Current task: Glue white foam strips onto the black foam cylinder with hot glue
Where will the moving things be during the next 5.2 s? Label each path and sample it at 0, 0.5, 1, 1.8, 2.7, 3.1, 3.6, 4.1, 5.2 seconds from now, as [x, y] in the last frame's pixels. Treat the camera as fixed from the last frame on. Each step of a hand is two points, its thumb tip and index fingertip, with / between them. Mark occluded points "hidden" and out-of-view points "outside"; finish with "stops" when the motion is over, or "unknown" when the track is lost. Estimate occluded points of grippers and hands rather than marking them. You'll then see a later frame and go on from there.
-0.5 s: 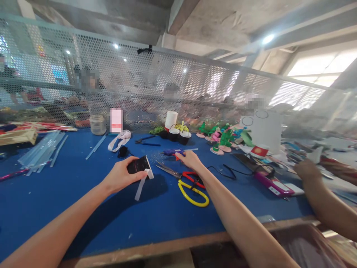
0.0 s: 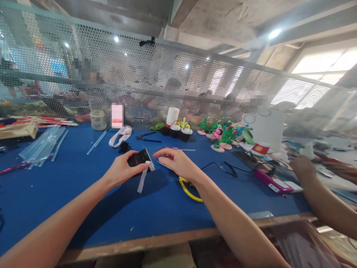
black foam cylinder: [139, 159] [142, 164] [151, 159] [150, 167] [145, 179] [144, 182] [142, 191] [143, 182] [143, 176]
white foam strip: [143, 178] [147, 179] [149, 172] [149, 162] [148, 170] [147, 174] [148, 179] [149, 170] [146, 160]
left hand: [149, 164]/[142, 157] [151, 164]/[146, 159] [148, 170]/[147, 150] [144, 158]/[143, 160] [142, 160]/[140, 162] [143, 163]/[139, 165] [144, 167]/[140, 169] [147, 160]/[156, 169] [147, 157]/[150, 161]
right hand: [161, 157]/[155, 157] [153, 165]/[152, 167] [162, 159]/[162, 162] [157, 168]/[158, 171] [154, 178]/[156, 180] [154, 182]/[155, 183] [156, 187]/[156, 188] [156, 180]/[156, 179] [153, 172]/[154, 176]

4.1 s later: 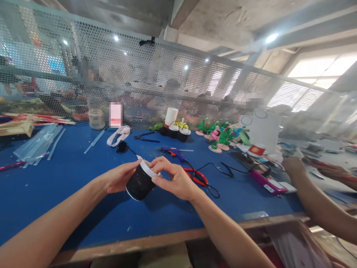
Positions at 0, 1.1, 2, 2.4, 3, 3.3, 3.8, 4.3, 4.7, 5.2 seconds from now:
black foam cylinder: [141, 182] [141, 176] [147, 171] [146, 170] [146, 174] [146, 172] [148, 172] [148, 171] stops
white foam strip: [147, 169] [144, 159] [147, 158] [149, 159] [148, 157] [150, 158] [152, 157] [152, 157] [148, 156] [148, 154]
left hand: [145, 159]/[154, 169] [146, 156]/[148, 161] [155, 181]/[150, 155] [155, 174]/[149, 155] [152, 165]/[153, 162] [149, 161]/[153, 164] [152, 165]/[155, 174] [153, 166]/[155, 171] [158, 177]/[150, 163] [154, 181]/[149, 154]
right hand: [153, 179]/[154, 178] [151, 171]/[152, 176] [153, 167]/[154, 172] [160, 159]/[154, 168] [158, 161]/[157, 169] [160, 158]/[157, 168] [158, 160]/[157, 168] [159, 159]/[158, 167] [156, 161]/[156, 168] [154, 162]/[154, 167]

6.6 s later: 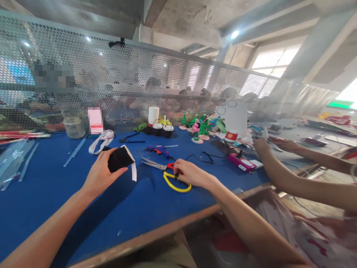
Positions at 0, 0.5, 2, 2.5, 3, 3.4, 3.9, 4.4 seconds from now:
black foam cylinder: [120, 159] [124, 163] [111, 154] [110, 154] [112, 154] stops
white foam strip: [134, 170] [137, 172] [126, 168] [122, 169] [126, 170] [129, 173] [127, 171] [124, 168]
blue hot glue gun: [161, 150] [162, 149] hidden [148, 164] [151, 160] [154, 157] [153, 158] [150, 161]
left hand: [126, 166]/[118, 148] [130, 171]/[122, 154] [114, 158]/[108, 142] [113, 158]/[106, 141] [115, 159]/[109, 142] [118, 163]/[111, 143] [116, 161]/[111, 144] [114, 159]/[110, 145]
right hand: [182, 173]/[175, 174] [171, 151]/[170, 150] unknown

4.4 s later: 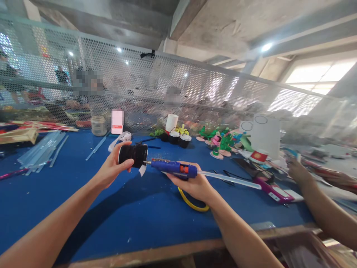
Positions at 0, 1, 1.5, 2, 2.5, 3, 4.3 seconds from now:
black foam cylinder: [133, 156] [134, 157] [133, 154] [135, 157] [135, 158] [130, 149] [141, 165]
white foam strip: [142, 170] [142, 174] [139, 164] [143, 176] [143, 180] [140, 163] [149, 158]
blue hot glue gun: [173, 167] [176, 163] [174, 167] [179, 160] [181, 156] [185, 147] [178, 165]
left hand: [135, 159]/[132, 144] [135, 161]/[133, 145] [134, 158]/[132, 145] [136, 164]/[134, 146] [137, 165]/[135, 146] [133, 156]/[126, 143] [143, 164]/[140, 161]
right hand: [169, 174]/[174, 179] [170, 170]/[178, 180] [167, 175]/[174, 181] [170, 169]/[173, 174] [171, 163]/[173, 171] [177, 155]/[179, 159] [151, 164]/[149, 166]

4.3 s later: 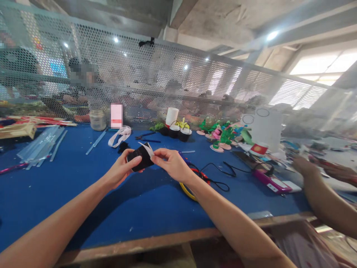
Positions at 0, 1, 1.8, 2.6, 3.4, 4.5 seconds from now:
black foam cylinder: [141, 158] [140, 168] [137, 174] [137, 172] [140, 167] [144, 168]
white foam strip: [149, 151] [147, 164] [144, 169] [146, 167] [146, 160] [148, 161]
left hand: [143, 157]/[140, 154] [141, 155]/[138, 157] [143, 159]/[137, 159] [143, 157]/[147, 160] [148, 164]/[145, 151] [150, 179]/[146, 148]
right hand: [151, 157]/[148, 159] [150, 170]/[149, 172] [148, 178]/[148, 180] [148, 177]/[149, 175] [150, 172]/[150, 176] [151, 169]/[153, 175]

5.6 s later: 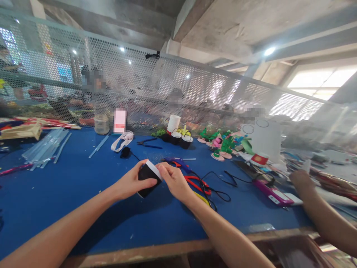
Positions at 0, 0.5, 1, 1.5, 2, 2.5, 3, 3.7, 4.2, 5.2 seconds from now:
white foam strip: [153, 168] [154, 170] [152, 167] [154, 169] [151, 161] [150, 162] [150, 163] [152, 165] [151, 169] [153, 171]
left hand: [155, 179]/[151, 162] [158, 184]/[150, 161] [156, 182]/[145, 157] [157, 181]/[146, 156] [149, 165]/[155, 173] [154, 171]/[153, 165] [156, 174]/[152, 165] [147, 164]/[146, 154] [147, 162]/[143, 164] [147, 165]/[142, 167]
right hand: [159, 167]/[154, 174] [157, 165]/[159, 179] [155, 170]/[155, 177] [158, 163]/[156, 177] [158, 169]/[156, 174] [157, 168]/[155, 174] [156, 169]/[156, 177] [154, 171]/[155, 177] [152, 174]/[151, 177] [150, 179]/[155, 178]

